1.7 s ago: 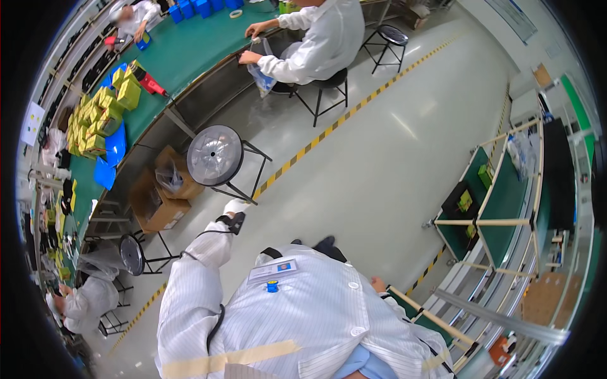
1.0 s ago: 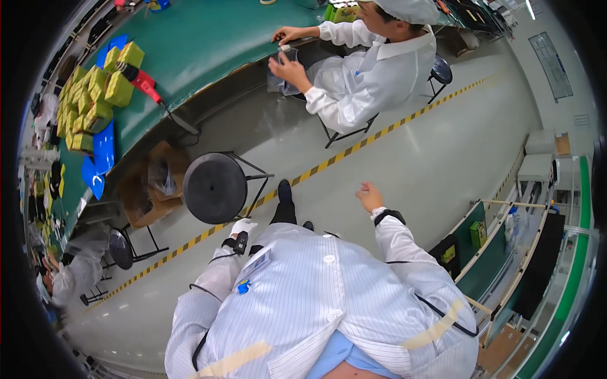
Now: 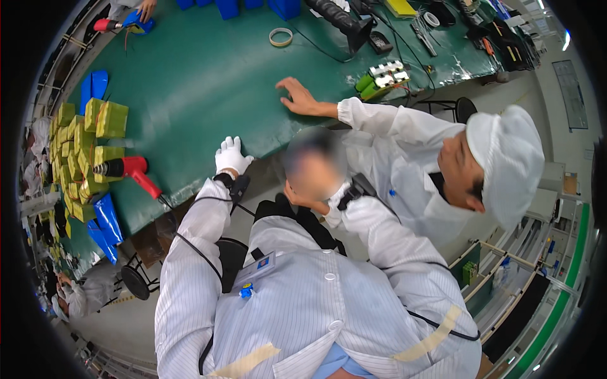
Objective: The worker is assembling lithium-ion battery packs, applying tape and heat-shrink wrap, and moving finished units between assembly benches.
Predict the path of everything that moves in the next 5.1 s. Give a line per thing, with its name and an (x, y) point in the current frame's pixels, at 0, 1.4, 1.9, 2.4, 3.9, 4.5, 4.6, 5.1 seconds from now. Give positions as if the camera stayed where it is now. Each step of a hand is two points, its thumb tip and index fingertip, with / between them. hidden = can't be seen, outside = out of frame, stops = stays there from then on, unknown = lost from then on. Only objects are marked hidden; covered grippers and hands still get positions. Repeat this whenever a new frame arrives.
masking tape roll: (281, 37) (255, 120) (273, 169) (271, 178) (274, 175) (278, 174) (277, 173) (272, 183)
left hand: (249, 158)/(237, 138) (248, 110)/(253, 98) (274, 152)/(282, 136) (282, 158)/(289, 147) (270, 159)/(280, 142) (271, 159)/(280, 144) (272, 158)/(282, 144) (265, 165)/(273, 153)
right hand: (297, 169)/(298, 157) (259, 127)/(251, 129) (285, 185)/(274, 188) (283, 196)/(271, 197) (282, 198)/(269, 198) (288, 191)/(273, 195) (288, 191)/(273, 195) (285, 202)/(267, 199)

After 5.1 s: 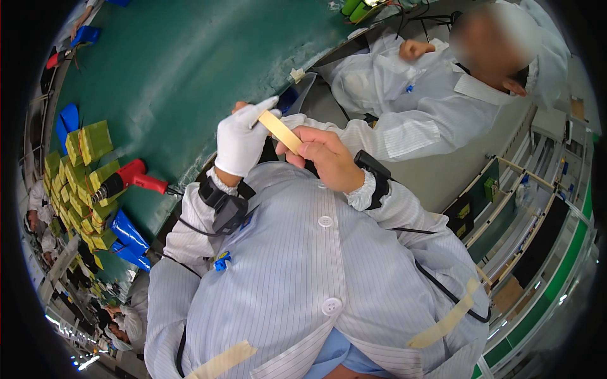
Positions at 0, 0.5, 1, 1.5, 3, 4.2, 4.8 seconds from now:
masking tape roll: (281, 133) (294, 121) (278, 121) (272, 122) (272, 91) (202, 83) (213, 82)
strip of masking tape: hidden hidden hidden hidden (275, 103) (256, 57) hidden
left hand: (267, 115)/(272, 98) (296, 149)/(290, 133) (298, 143)/(292, 128) (295, 145)/(290, 130) (278, 97)/(276, 97) (219, 83)/(217, 84) (250, 130)/(233, 127)
right hand: (303, 151)/(281, 153) (288, 127)/(270, 123) (303, 133)/(294, 121) (304, 129)/(304, 122) (297, 112)/(299, 111) (299, 39)/(300, 36) (277, 113)/(275, 108)

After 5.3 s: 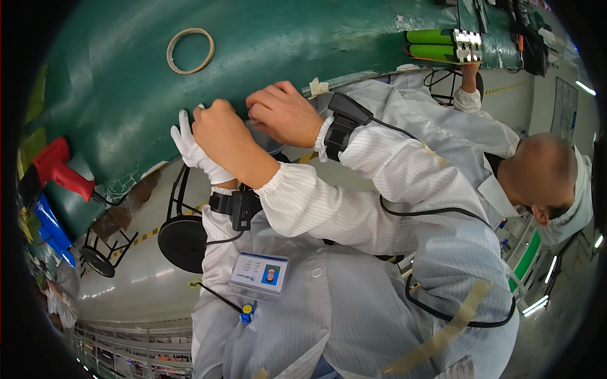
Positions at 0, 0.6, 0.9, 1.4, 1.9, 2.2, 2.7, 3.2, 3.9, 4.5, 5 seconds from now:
left hand: (216, 119)/(213, 114) (233, 127)/(206, 110) (241, 131)/(208, 106) (242, 131)/(208, 106) (241, 130)/(210, 105) (239, 127)/(206, 101) (231, 125)/(201, 102) (230, 125)/(199, 102) (233, 124)/(202, 103) (245, 118)/(242, 93) (246, 116)/(240, 88)
right hand: (257, 127)/(255, 119) (254, 122)/(246, 102) (251, 116)/(247, 97) (245, 99)/(246, 81) (246, 100)/(246, 56) (252, 102)/(234, 81) (242, 103)/(234, 81) (306, 108)/(308, 80) (310, 90)/(309, 74) (313, 93)/(304, 75) (321, 92)/(312, 72)

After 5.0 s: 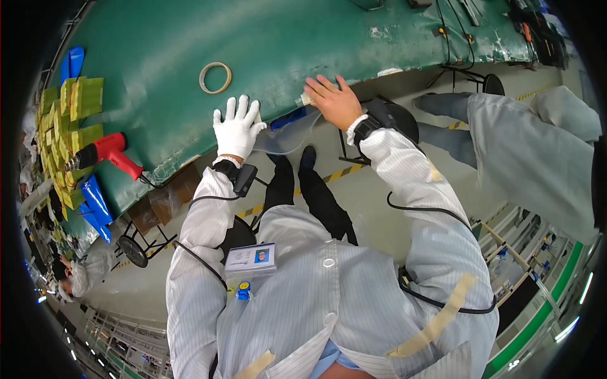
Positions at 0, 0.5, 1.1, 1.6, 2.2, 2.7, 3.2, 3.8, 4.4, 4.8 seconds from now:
masking tape roll: (215, 78) (215, 75) outside outside outside outside outside hidden hidden hidden
blue battery pack with wires: hidden outside outside outside outside (195, 10) (374, 274) (311, 363) outside outside
blue battery pack with wires: hidden outside outside outside outside (153, 42) (175, 57) (459, 296) (374, 370) outside
left hand: (261, 123)/(255, 102) (196, 126)/(191, 121) (206, 48)/(191, 33) outside outside (121, 63)/(138, 50) (113, 162)/(142, 100) (422, 336)/(431, 312) (381, 373)/(377, 369) outside
right hand: (318, 102)/(308, 86) (243, 95)/(235, 84) outside outside outside (185, 23)/outside (364, 305)/(409, 290) (299, 373)/(307, 376) outside outside

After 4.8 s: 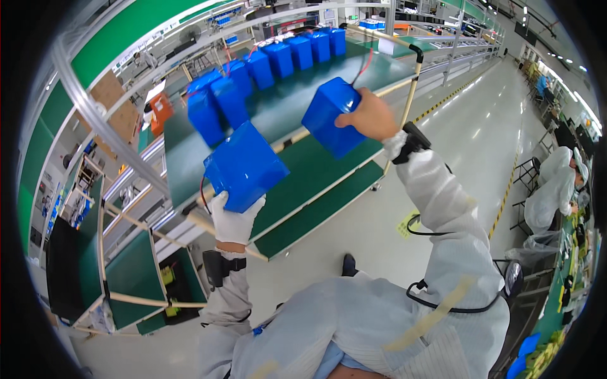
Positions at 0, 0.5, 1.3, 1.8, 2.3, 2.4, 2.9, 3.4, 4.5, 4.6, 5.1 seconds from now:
blue battery pack with wires: (335, 117) (310, 79) (310, 79) (310, 79) (306, 81) (295, 83) (278, 83) (278, 83) hidden hidden hidden
blue battery pack with wires: (245, 167) (276, 101) (263, 88) (256, 84) (251, 95) (249, 97) (254, 97) (254, 97) hidden hidden hidden
left hand: (224, 195)/(238, 182) (261, 116)/(265, 117) (275, 99)/(248, 100) (266, 105)/(242, 92) (265, 111)/(243, 106) (265, 113)/(244, 107) (262, 124)/(252, 123) (295, 238)/(292, 232) outside outside outside
right hand: (338, 122)/(356, 98) (306, 76)/(316, 68) (266, 115)/(274, 86) (264, 109)/(265, 83) (308, 94)/(320, 71) (297, 95)/(311, 72) (287, 96)/(298, 73) (329, 246)/(318, 247) outside outside outside

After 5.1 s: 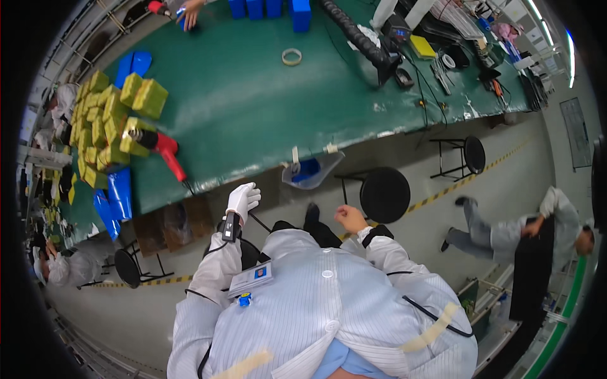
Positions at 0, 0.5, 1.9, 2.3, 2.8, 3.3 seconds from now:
masking tape roll: (291, 57) (291, 57) (291, 57) (291, 57) (291, 57) (323, 16)
blue battery pack with wires: (300, 15) (300, 15) (291, 92) (306, 101) stops
blue battery pack with wires: hidden outside outside outside (255, 23) (243, 35)
left hand: (251, 180)/(256, 180) (239, 85)/(242, 87) (301, 1)/outside (296, 16)/(284, 11) (248, 60)/(234, 50) (247, 68)/(226, 62)
right hand: (335, 215)/(337, 211) (285, 56)/(296, 54) (293, 107)/(309, 86) (309, 119)/(323, 97) (315, 85)/(325, 70) (296, 61)/(301, 58)

